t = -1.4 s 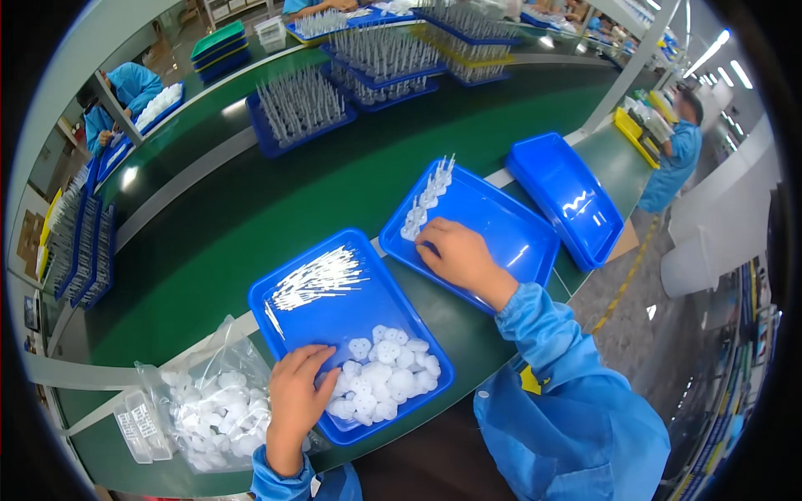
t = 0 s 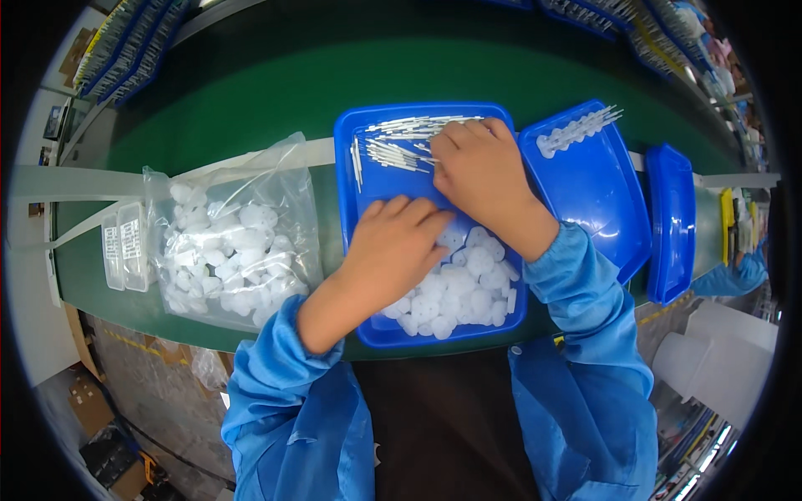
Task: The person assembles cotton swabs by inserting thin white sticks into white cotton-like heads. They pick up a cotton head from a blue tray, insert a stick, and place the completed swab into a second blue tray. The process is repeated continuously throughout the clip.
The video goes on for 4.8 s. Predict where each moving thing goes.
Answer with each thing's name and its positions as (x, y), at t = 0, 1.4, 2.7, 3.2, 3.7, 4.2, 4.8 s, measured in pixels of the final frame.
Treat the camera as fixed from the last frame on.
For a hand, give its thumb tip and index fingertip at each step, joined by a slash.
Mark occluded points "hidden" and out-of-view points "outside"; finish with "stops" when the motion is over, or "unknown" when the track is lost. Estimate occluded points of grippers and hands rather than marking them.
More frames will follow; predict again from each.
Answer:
white plastic head: hidden (410, 208) (421, 225) (440, 245) (451, 261) (391, 228) (409, 225)
thin white stick: hidden (454, 229) (435, 224) (420, 239) (404, 255) (389, 270) (419, 260)
left hand: (438, 250)/(446, 225) (410, 224)/(408, 190) (425, 245)/(419, 204) (430, 266)/(441, 220) (421, 280)/(447, 241) (386, 226)/(388, 214) (413, 234)/(414, 206)
right hand: (443, 162)/(439, 149) (448, 235)/(447, 220) (441, 238)/(446, 225) (453, 255)/(450, 221) (460, 266)/(461, 247) (477, 165)/(477, 158) (451, 250)/(454, 234)

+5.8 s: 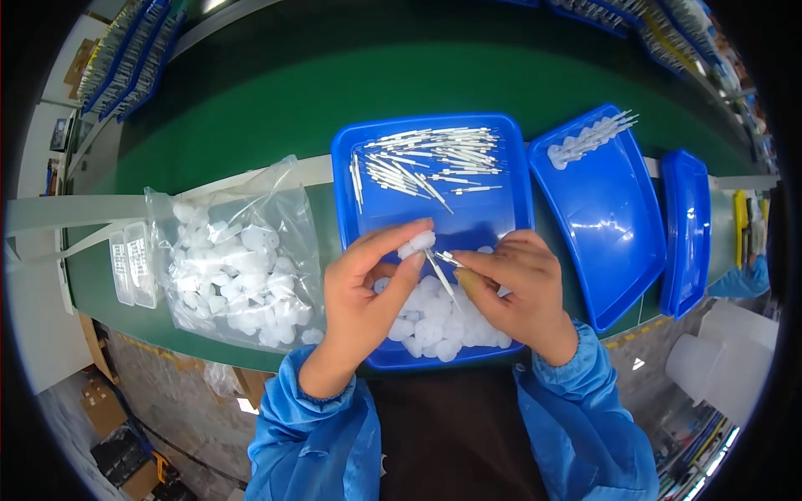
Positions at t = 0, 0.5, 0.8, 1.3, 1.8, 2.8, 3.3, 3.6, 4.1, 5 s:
white plastic head: (417, 243) (423, 248) (419, 252) (416, 264) (426, 263) (455, 282) (400, 260) (393, 265) (414, 258) (415, 252)
thin white stick: (441, 276) (437, 281) (434, 277) (431, 281) hidden hidden (415, 293) (415, 294) (415, 297) (424, 284)
thin white stick: (452, 259) (455, 265) (435, 254) (431, 261) hidden hidden (424, 291) (427, 290) (433, 288) (431, 280)
thin white stick: (477, 189) (477, 189) (477, 189) (477, 189) (477, 189) (477, 189) (477, 189) (458, 190) (460, 277) (430, 257)
left hand: (417, 259)/(422, 221) (416, 261)/(428, 229) (407, 265)/(421, 233) (410, 279)/(416, 245) (428, 289)/(424, 239) (431, 302)/(462, 260) (401, 275)/(409, 241) (383, 270)/(392, 235) (408, 280)/(423, 229) (398, 271)/(415, 235)
right hand: (458, 275)/(458, 258) (443, 267)/(448, 253) (435, 266)/(443, 250) (439, 272)/(440, 258) (458, 279)/(458, 243) (463, 287)/(468, 268) (495, 215)/(487, 196) (490, 201)/(484, 192) (456, 278)/(452, 265) (431, 271)/(435, 260)

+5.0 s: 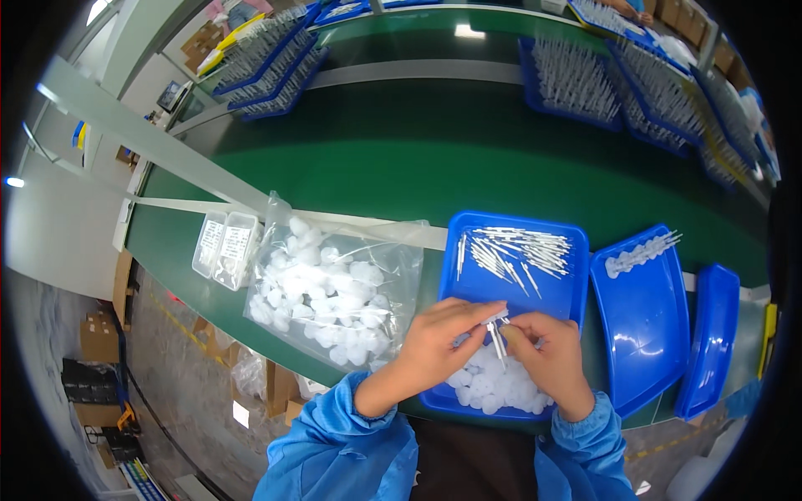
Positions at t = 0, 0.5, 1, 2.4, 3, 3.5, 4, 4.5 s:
white plastic head: (495, 317) (497, 323) (505, 317) (523, 302) (529, 307) (576, 312) (660, 271) (665, 269)
thin white stick: (495, 342) (500, 346) (511, 341) (503, 305) hidden hidden (668, 266) (671, 252)
thin white stick: (501, 341) (503, 342) hidden (504, 298) hidden hidden (669, 269) (674, 252)
thin white stick: (506, 322) (506, 321) (518, 322) (507, 295) hidden hidden (670, 272) (673, 259)
left hand: (477, 329)/(500, 303) (481, 332)/(498, 308) (493, 338)/(504, 304) (485, 319)/(505, 264) (506, 311)/(527, 291) (494, 316)/(507, 301) (475, 316)/(485, 309) (469, 325)/(482, 316)
right hand: (501, 336)/(506, 328) (506, 327)/(511, 325) (510, 334)/(517, 324) (533, 315)/(524, 302) (539, 315)/(543, 307) (581, 325)/(585, 319) (659, 286)/(661, 289) (645, 294)/(652, 284)

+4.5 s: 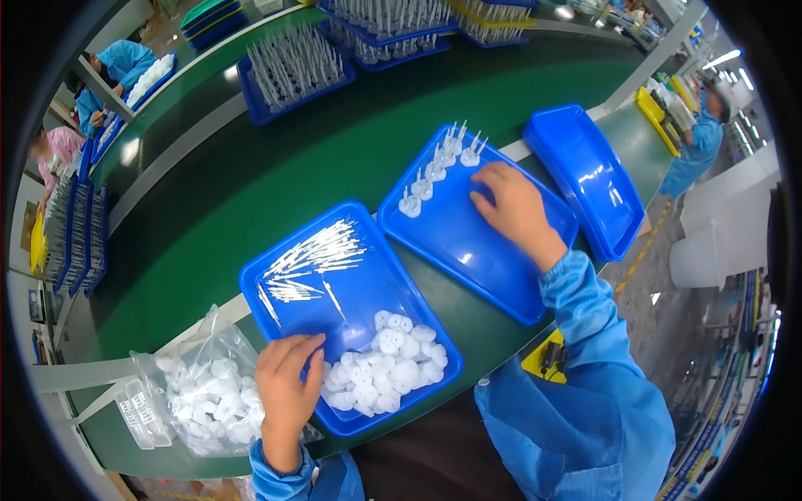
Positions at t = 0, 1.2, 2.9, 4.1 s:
left hand: (318, 355)/(320, 342) (327, 362)/(324, 343) (365, 363)/(353, 328) (366, 382)/(353, 368)
right hand: (474, 198)/(476, 184) (439, 316)/(429, 300) (343, 347)/(348, 368) (349, 367)/(331, 357)

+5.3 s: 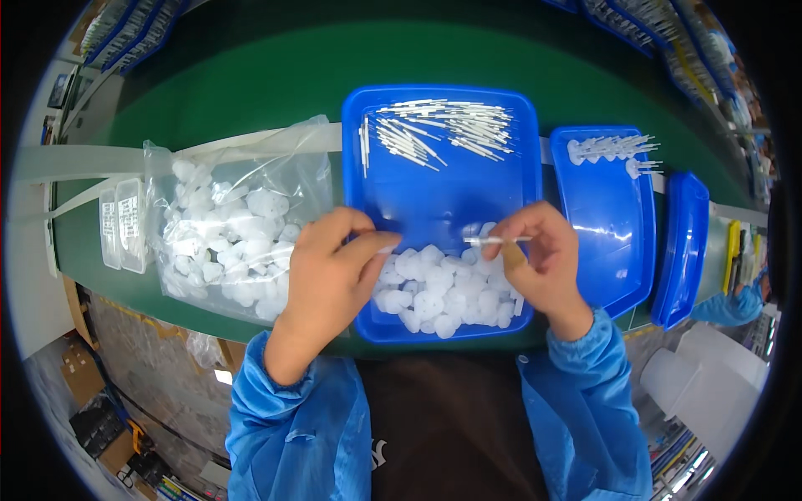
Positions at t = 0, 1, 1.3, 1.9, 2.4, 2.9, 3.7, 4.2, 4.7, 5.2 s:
white plastic head: hidden (437, 254) (430, 250) (440, 256) (432, 257) (442, 259) (468, 280) (467, 279) (412, 235) (447, 231)
thin white stick: (501, 239) (467, 272) (470, 269) (455, 261) (449, 254) (458, 259) hidden hidden (430, 263) (458, 269)
left hand: (374, 257)/(393, 234) (423, 281)/(434, 247) (430, 271)/(429, 228) (430, 270)/(446, 239) (425, 275)/(435, 241) (445, 283)/(438, 237) (446, 300)/(473, 257) (450, 304)/(471, 272) (412, 248)/(423, 217) (440, 248)/(455, 210)
right hand: (497, 247)/(503, 238) (463, 282)/(466, 263) (465, 277)/(467, 257) (454, 274)/(459, 260) (452, 266)/(461, 251) (459, 272)/(466, 256) (477, 281)/(476, 257) (490, 278)/(492, 266) (482, 153)/(482, 141) (478, 258)/(476, 239)

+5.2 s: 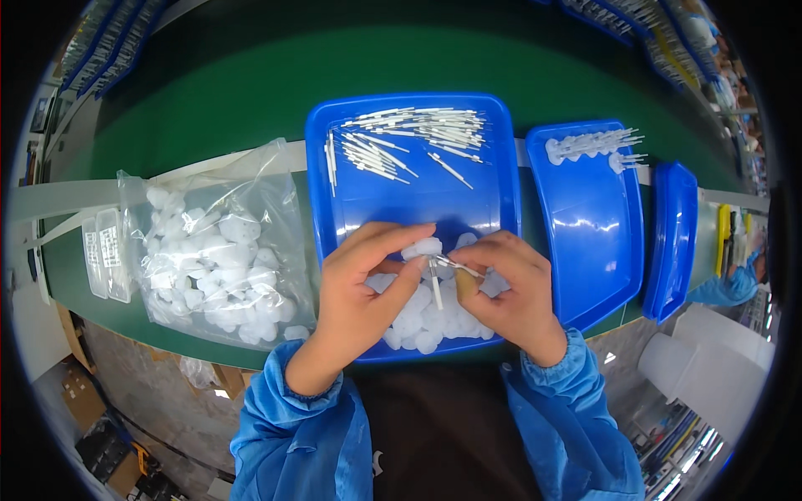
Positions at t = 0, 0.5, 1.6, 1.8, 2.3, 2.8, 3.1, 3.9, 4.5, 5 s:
white plastic head: (422, 248) (413, 240) (410, 267) (411, 269) (428, 269) (445, 290) (449, 291) (418, 266) (412, 261) (410, 260)
thin white stick: (436, 287) (427, 275) (430, 294) (432, 295) (428, 279) (424, 261) (421, 250) (413, 299) (424, 300) (415, 298)
thin white stick: (461, 267) (443, 256) (425, 264) (426, 267) (443, 270) hidden hidden (433, 293) (437, 293) (424, 290)
thin white stick: (450, 170) (450, 170) (450, 170) (450, 170) (450, 170) (450, 170) (450, 170) (447, 279) (461, 283) (438, 278)
left hand: (416, 265)/(429, 226) (406, 254)/(416, 222) (402, 280)/(415, 250) (405, 284)/(415, 252) (425, 292)/(417, 247) (429, 307)/(446, 277) (432, 306)/(458, 279) (395, 289)/(427, 234) (400, 281)/(419, 236) (394, 277)/(415, 240)
right hand: (458, 272)/(454, 254) (451, 274)/(448, 254) (428, 277)/(434, 264) (428, 279)/(436, 266) (445, 282)/(451, 263) (453, 303)/(453, 268) (454, 296)/(457, 274) (454, 281)/(455, 264) (453, 288)/(452, 273) (450, 293)/(446, 276)

